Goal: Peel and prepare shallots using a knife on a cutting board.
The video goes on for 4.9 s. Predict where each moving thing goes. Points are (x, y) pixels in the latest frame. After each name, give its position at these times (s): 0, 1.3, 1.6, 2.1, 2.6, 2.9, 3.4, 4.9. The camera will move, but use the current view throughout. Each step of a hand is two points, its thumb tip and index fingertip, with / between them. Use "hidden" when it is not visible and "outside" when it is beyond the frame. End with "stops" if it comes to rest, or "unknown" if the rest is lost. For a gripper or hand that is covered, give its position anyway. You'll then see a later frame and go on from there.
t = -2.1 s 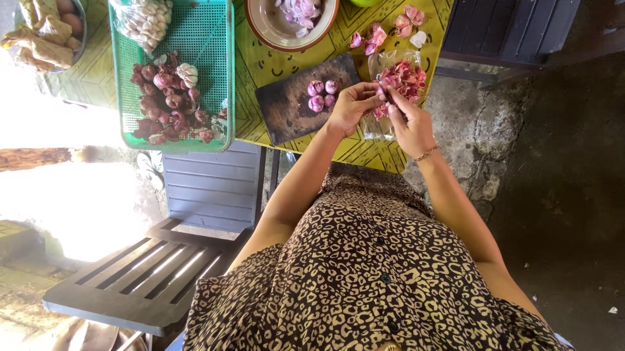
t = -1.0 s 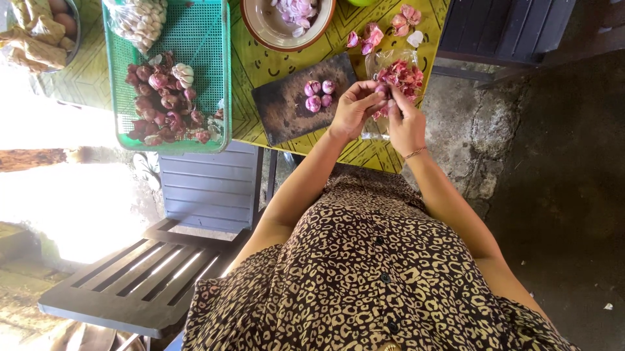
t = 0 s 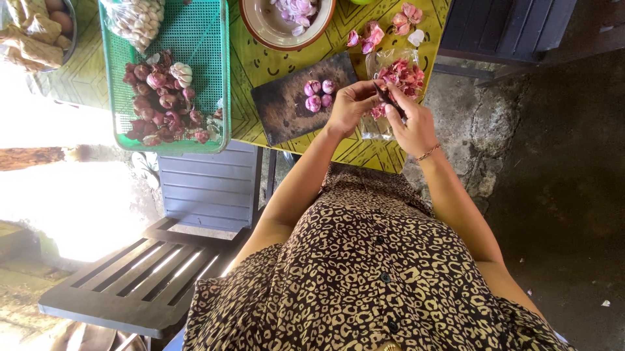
right hand: (385, 106)/(388, 84) (400, 96)/(389, 97) (396, 102)/(388, 91) (399, 102)/(392, 93) (386, 104)/(391, 79) (384, 105)/(384, 84) (393, 101)/(388, 84) (394, 102)/(392, 85)

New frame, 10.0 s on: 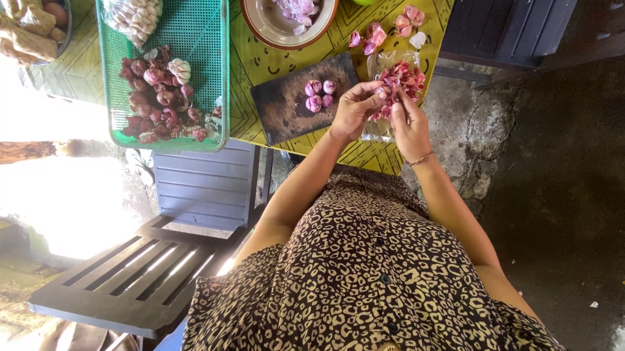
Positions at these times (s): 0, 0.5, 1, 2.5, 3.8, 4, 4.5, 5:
small purple shallot: (384, 92) (385, 92) (384, 95) (384, 97) (383, 95) (379, 96) (374, 100) (362, 100)
small black-handled knife: (402, 105) (403, 101) (404, 107) (395, 109) (395, 104) (393, 105) (389, 108) (392, 103)
left hand: (379, 94)/(380, 84) (380, 94)/(383, 84) (381, 96)/(386, 85) (385, 103)/(388, 91) (384, 101)/(386, 88) (379, 101)/(383, 87) (365, 102)/(375, 91) (357, 105)/(362, 91)
right hand: (394, 106)/(395, 86) (401, 103)/(397, 87) (395, 107)/(392, 92) (392, 106)/(392, 87) (389, 101)/(391, 86) (387, 102)/(386, 88) (389, 101)/(379, 95) (387, 93)/(378, 92)

